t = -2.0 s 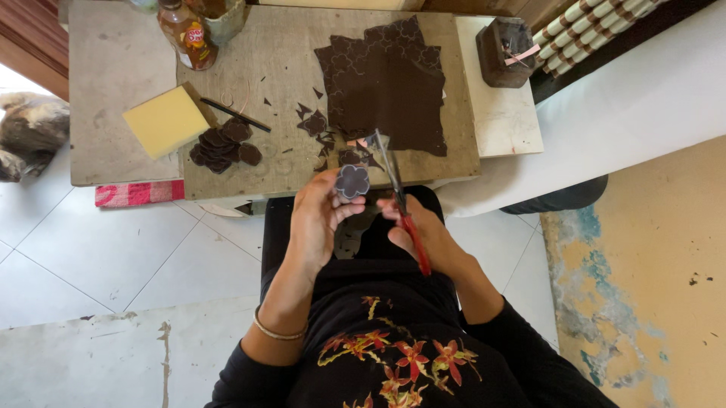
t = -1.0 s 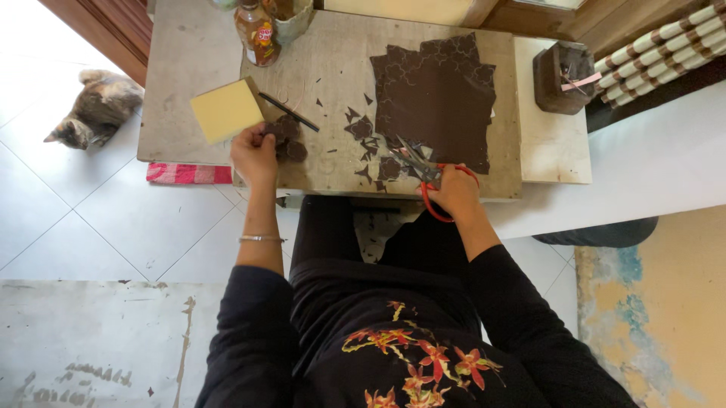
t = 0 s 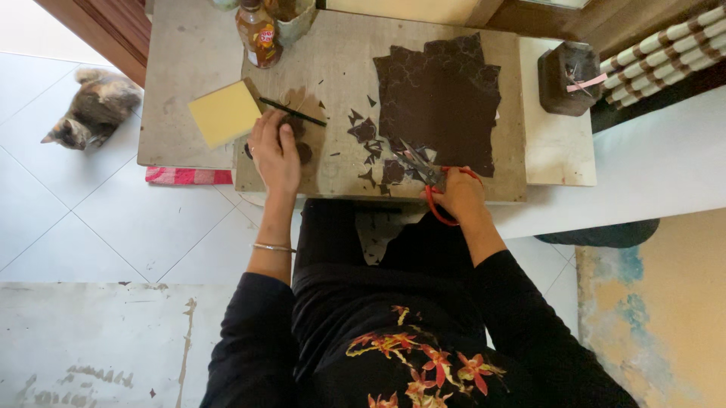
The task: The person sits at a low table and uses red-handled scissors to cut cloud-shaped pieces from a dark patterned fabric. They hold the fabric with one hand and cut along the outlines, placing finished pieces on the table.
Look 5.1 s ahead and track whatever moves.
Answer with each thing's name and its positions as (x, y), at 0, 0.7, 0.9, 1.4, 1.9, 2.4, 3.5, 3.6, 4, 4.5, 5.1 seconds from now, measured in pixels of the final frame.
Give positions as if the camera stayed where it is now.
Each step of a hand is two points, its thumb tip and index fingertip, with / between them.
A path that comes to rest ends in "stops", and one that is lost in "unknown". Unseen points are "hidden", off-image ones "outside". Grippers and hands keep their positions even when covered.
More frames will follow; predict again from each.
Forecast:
red-handled scissors: (432, 176) (429, 175) (429, 175) (433, 173) (458, 206) (451, 245) (430, 255) (429, 254) (428, 252) (426, 250) (440, 246)
small dark flower-shaped fabric piece: (363, 130) (363, 130) (367, 132) (367, 145) (413, 219) (405, 226) (403, 227) (402, 226) stops
left hand: (285, 121)/(281, 107) (365, 144)/(362, 113) (365, 139)/(368, 105) (366, 145)/(365, 135) (409, 221)/(410, 188) (407, 226)/(406, 219) (411, 234)/(401, 214) (412, 233)/(400, 213) (410, 231)/(399, 214) (409, 230)/(397, 214) (402, 229)/(398, 204)
right hand: (413, 194)/(447, 170) (418, 186)/(443, 162) (418, 186)/(444, 167) (422, 183)/(441, 160) (436, 227)/(436, 215) (432, 280)/(428, 248) (428, 296)/(427, 283) (428, 295)/(430, 283) (427, 293)/(429, 283) (430, 285)/(425, 284) (437, 289)/(429, 256)

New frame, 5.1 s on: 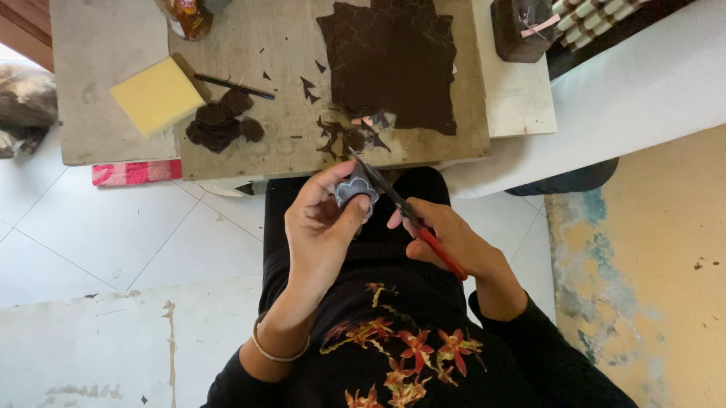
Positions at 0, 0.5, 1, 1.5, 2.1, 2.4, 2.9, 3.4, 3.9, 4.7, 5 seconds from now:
red-handled scissors: (406, 212) (400, 217) (394, 217) (391, 218) (388, 219) (390, 219) (392, 219) (395, 218) stops
small dark flower-shaped fabric piece: (355, 193) (358, 198) (357, 199) (357, 202) (355, 204) (355, 206) (355, 205) (351, 205) (343, 203) stops
left hand: (364, 200)/(357, 174) (368, 205)/(352, 180) (366, 207)/(352, 185) (365, 206)/(352, 186) (368, 205)/(356, 189) (366, 206)/(354, 191) (367, 210)/(357, 194) (364, 207)/(349, 191) (358, 204)/(330, 176) stops
right hand: (406, 256)/(397, 224) (406, 260)/(386, 233) (406, 261)/(391, 239) (388, 260)/(392, 245) (412, 261)/(378, 244) (417, 258)/(384, 248) (421, 262)/(382, 246) (421, 262)/(402, 247) (422, 266)/(405, 247) (419, 265)/(395, 240) (419, 265)/(402, 245)

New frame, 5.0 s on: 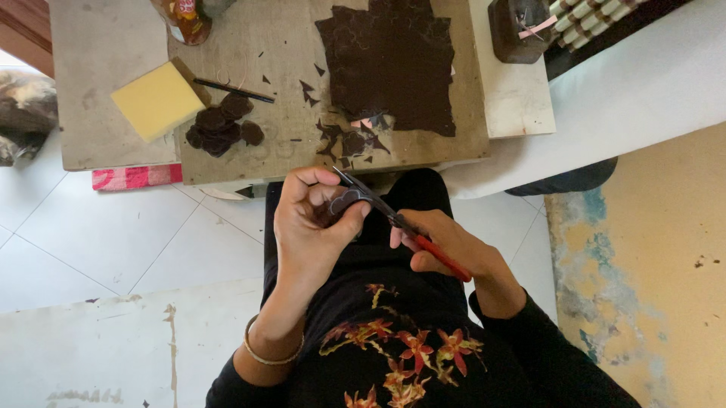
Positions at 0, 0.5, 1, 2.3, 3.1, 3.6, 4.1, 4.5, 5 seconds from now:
red-handled scissors: (399, 221) (400, 224) (401, 226) (411, 229) (414, 211) (409, 196) (414, 178) (418, 175) (407, 174)
small dark flower-shaped fabric piece: (348, 202) (352, 201) (353, 201) (358, 206) (354, 196) (360, 192) (374, 200) (375, 191) (372, 185)
left hand: (362, 206)/(335, 180) (364, 206)/(342, 190) (366, 208)/(345, 188) (368, 206)/(353, 184) (355, 194)/(348, 173) (361, 194)/(353, 165) (357, 188)/(366, 187) (346, 181)/(360, 179) (359, 184)/(362, 179)
right hand: (420, 267)/(403, 246) (438, 268)/(404, 253) (440, 270)/(405, 255) (445, 277)/(410, 257) (444, 256)/(414, 246) (387, 226)/(387, 209) (386, 204)/(390, 202) (392, 197)/(394, 206) (384, 190)/(386, 194)

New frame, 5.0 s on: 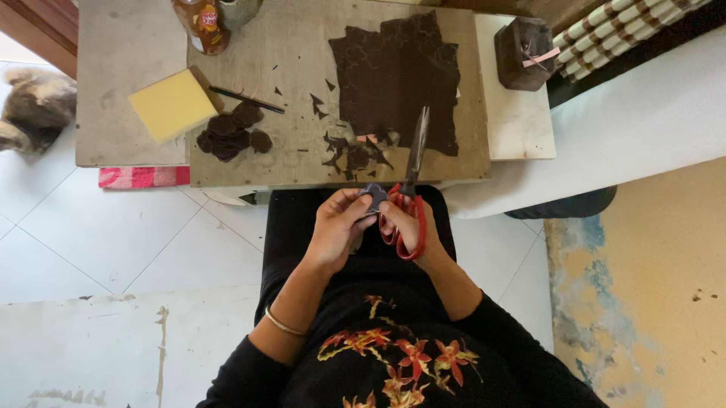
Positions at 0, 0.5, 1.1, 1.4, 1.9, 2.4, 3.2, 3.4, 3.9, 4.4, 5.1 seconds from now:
red-handled scissors: (408, 189) (395, 215) (397, 229) (398, 229) (396, 228) (393, 231) (404, 238) (409, 233) (406, 239) (407, 214) (421, 195)
small dark flower-shaped fabric piece: (373, 198) (349, 194) (354, 203) (356, 205) (362, 209) (364, 213) (357, 217) (355, 212) (353, 212) (346, 201) (270, 167)
left hand: (361, 197)/(364, 192) (356, 198)/(355, 190) (369, 207)/(366, 198) (369, 208)/(365, 199) (370, 208)/(361, 201) (371, 211)/(359, 207) (369, 220)/(361, 211) (367, 220)/(358, 207) (365, 221)/(354, 204) (349, 204)/(344, 191) (263, 165)/(258, 160)
right hand: (385, 204)/(387, 208) (396, 249)/(387, 233) (411, 270)/(396, 258) (413, 268)/(398, 260) (411, 273)/(383, 248) (412, 279)/(385, 256) (436, 284)/(422, 269) (443, 277)/(408, 262) (434, 285)/(412, 264) (405, 251)/(411, 248) (417, 208)/(430, 195)

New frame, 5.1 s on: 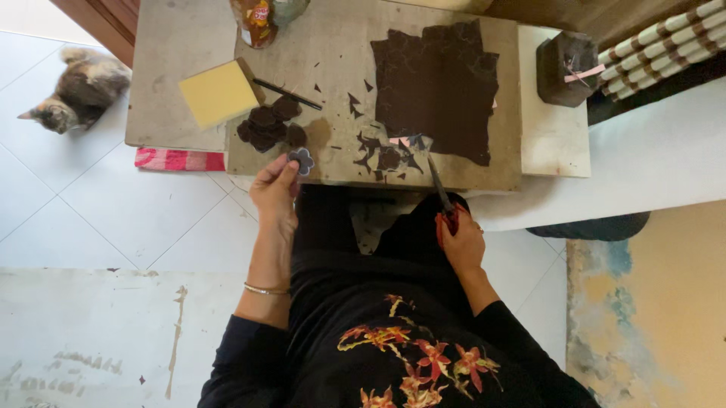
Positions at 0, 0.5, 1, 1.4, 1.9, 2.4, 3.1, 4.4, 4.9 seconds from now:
red-handled scissors: (446, 203) (446, 202) (445, 202) (445, 201) (447, 204) (372, 200) (379, 181) (424, 138) (421, 136)
small dark flower-shaped fabric piece: (301, 162) (261, 115) hidden hidden hidden hidden hidden hidden hidden
left hand: (295, 159)/(290, 154) (261, 110)/(251, 98) (339, 215)/(321, 159) (339, 215)/(323, 161) (333, 212)/(318, 159) (355, 245)/(340, 206) (356, 246)/(343, 207) (334, 208)/(313, 189) (309, 193)/(301, 199)
right hand: (441, 215)/(455, 203) (439, 214)/(452, 201) (440, 217)/(451, 206) (442, 215)/(452, 205) (440, 213)/(454, 202) (366, 213)/(378, 212) (368, 185)/(374, 203) (419, 140)/(438, 131) (419, 142)/(436, 130)

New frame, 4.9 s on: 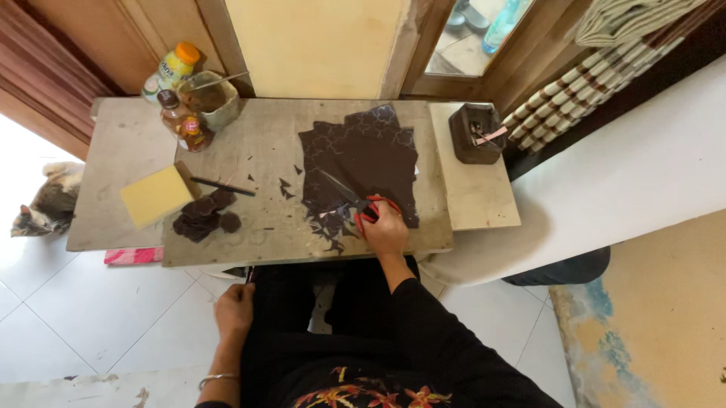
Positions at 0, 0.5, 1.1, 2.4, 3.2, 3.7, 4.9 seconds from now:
red-handled scissors: (358, 204) (357, 206) (361, 204) (365, 202) (401, 166) (416, 187) (450, 220)
large dark patterned fabric sheet: (360, 164) (360, 164) (360, 164) (360, 164) (387, 153) (337, 191) (299, 188)
left hand: (255, 270)/(250, 276) (314, 369)/(300, 383) (326, 354)/(318, 326) (297, 350)/(302, 319) (298, 319)/(296, 294) (300, 231)/(315, 229) (295, 252)/(290, 227)
right hand: (358, 210)/(371, 197) (357, 212)/(370, 199) (361, 211)/(374, 197) (361, 205)/(375, 188) (393, 164)/(402, 162) (394, 211)/(406, 213) (412, 241)/(427, 229)

